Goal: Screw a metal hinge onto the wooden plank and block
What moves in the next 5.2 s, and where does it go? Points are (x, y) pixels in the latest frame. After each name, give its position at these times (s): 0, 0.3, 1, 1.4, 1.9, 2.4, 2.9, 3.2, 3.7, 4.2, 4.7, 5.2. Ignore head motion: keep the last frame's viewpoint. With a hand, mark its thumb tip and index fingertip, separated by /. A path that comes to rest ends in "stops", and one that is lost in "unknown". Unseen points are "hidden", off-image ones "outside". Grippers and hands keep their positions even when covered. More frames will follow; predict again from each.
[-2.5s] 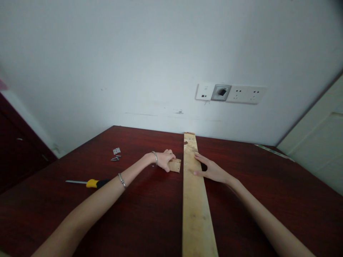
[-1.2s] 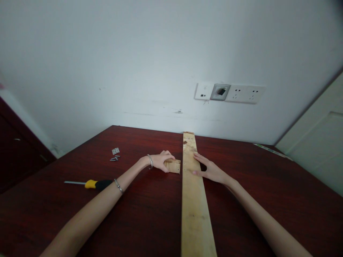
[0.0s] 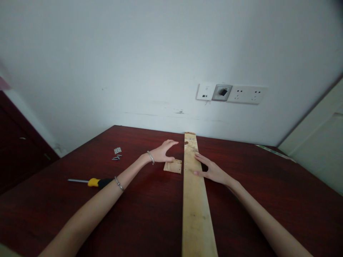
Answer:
small silver metal hinge: (118, 151) (118, 151) (118, 151) (118, 151) (118, 150) (131, 140) (187, 126) (196, 130) (192, 136) (191, 138) (192, 137) (193, 141)
left hand: (174, 160)/(180, 143) (159, 137)/(164, 131) (115, 152)/(118, 146) (119, 153)/(122, 146) (116, 153)/(122, 147) (130, 143)/(133, 137) (187, 135)/(189, 115) (195, 141)/(196, 116) (188, 144)/(190, 122) (189, 146)/(194, 128) (189, 139)/(190, 137) (193, 139)/(194, 143)

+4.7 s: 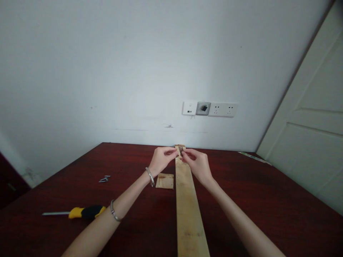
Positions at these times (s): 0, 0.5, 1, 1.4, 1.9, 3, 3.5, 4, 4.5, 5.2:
small silver metal hinge: (180, 151) (181, 155) (178, 152) (178, 154) (172, 152) (174, 150) stops
left hand: (179, 153)/(179, 151) (182, 154)/(183, 157) (179, 150)/(181, 155) (180, 152)/(183, 154) (174, 153)/(175, 156) (176, 151)/(177, 153) (175, 149)/(177, 150) (176, 149)/(178, 150) (178, 149)/(179, 147) (177, 150)/(178, 150)
right hand: (182, 153)/(180, 152) (183, 158)/(176, 154) (183, 163)/(179, 146) (181, 163)/(178, 148) (173, 159)/(170, 148) (176, 158)/(174, 146) (179, 156)/(178, 144) (180, 157)/(176, 143) (179, 154)/(176, 143) (177, 158)/(176, 143)

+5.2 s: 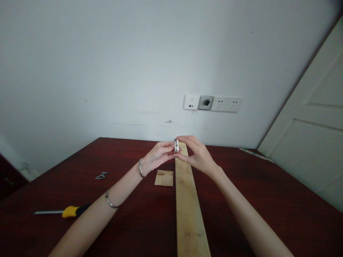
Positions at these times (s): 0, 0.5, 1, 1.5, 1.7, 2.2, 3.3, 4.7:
small silver metal hinge: (176, 146) (178, 145) (178, 144) (177, 148) (178, 149) (177, 157) (175, 177) (176, 179)
left hand: (177, 147)/(179, 147) (177, 146)/(179, 146) (177, 144)/(180, 141) (176, 148)/(177, 142) (178, 155)/(180, 143) (176, 165)/(180, 154) (176, 185)/(178, 177) (175, 186)/(176, 180)
right hand: (178, 156)/(176, 140) (177, 153)/(175, 141) (178, 151)/(178, 140) (179, 155)/(179, 146) (180, 155)/(180, 146) (179, 163)/(179, 155) (178, 185)/(176, 172) (180, 185)/(178, 176)

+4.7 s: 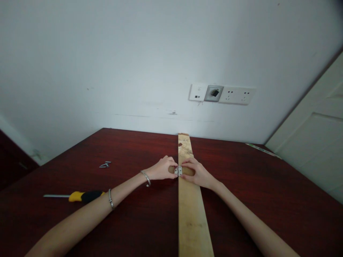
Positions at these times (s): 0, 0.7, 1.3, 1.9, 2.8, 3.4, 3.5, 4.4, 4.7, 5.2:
left hand: (177, 177)/(178, 172) (177, 176)/(177, 172) (177, 177)/(178, 172) (177, 179)/(180, 167) (170, 180)/(176, 163) (176, 179)/(181, 161) (175, 179)/(180, 162) (171, 180)/(177, 159) (172, 180)/(177, 157) (175, 181)/(179, 154)

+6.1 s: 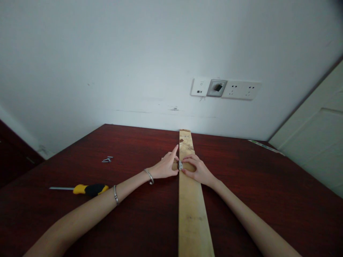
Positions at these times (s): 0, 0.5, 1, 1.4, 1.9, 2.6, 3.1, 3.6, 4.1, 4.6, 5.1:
left hand: (179, 172)/(178, 145) (178, 171)/(180, 145) (178, 171)/(182, 147) (178, 171)/(182, 148) (176, 173)/(181, 150) (171, 175)/(178, 152) stops

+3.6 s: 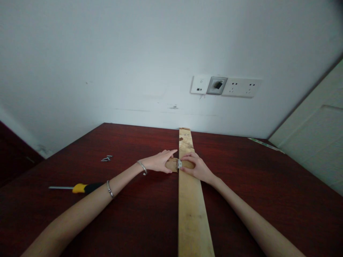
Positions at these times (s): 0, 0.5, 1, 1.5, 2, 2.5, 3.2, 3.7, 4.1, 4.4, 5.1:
left hand: (171, 173)/(178, 151) (171, 173)/(178, 150) (171, 173)/(178, 151) (171, 173)/(179, 151) (171, 173)/(179, 151) (171, 173)/(179, 151) (171, 173)/(178, 151) (171, 160)/(176, 150) (130, 142)/(132, 143) (95, 153)/(98, 154) (101, 162)/(104, 164)
right hand: (181, 169)/(180, 161) (182, 168)/(180, 161) (182, 169)/(180, 161) (182, 168)/(181, 161) (183, 169)/(181, 161) (183, 169)/(181, 161) (183, 169)/(181, 160) (186, 160)/(182, 156) (198, 149)/(197, 144) (195, 150)/(193, 146) (194, 165)/(192, 162)

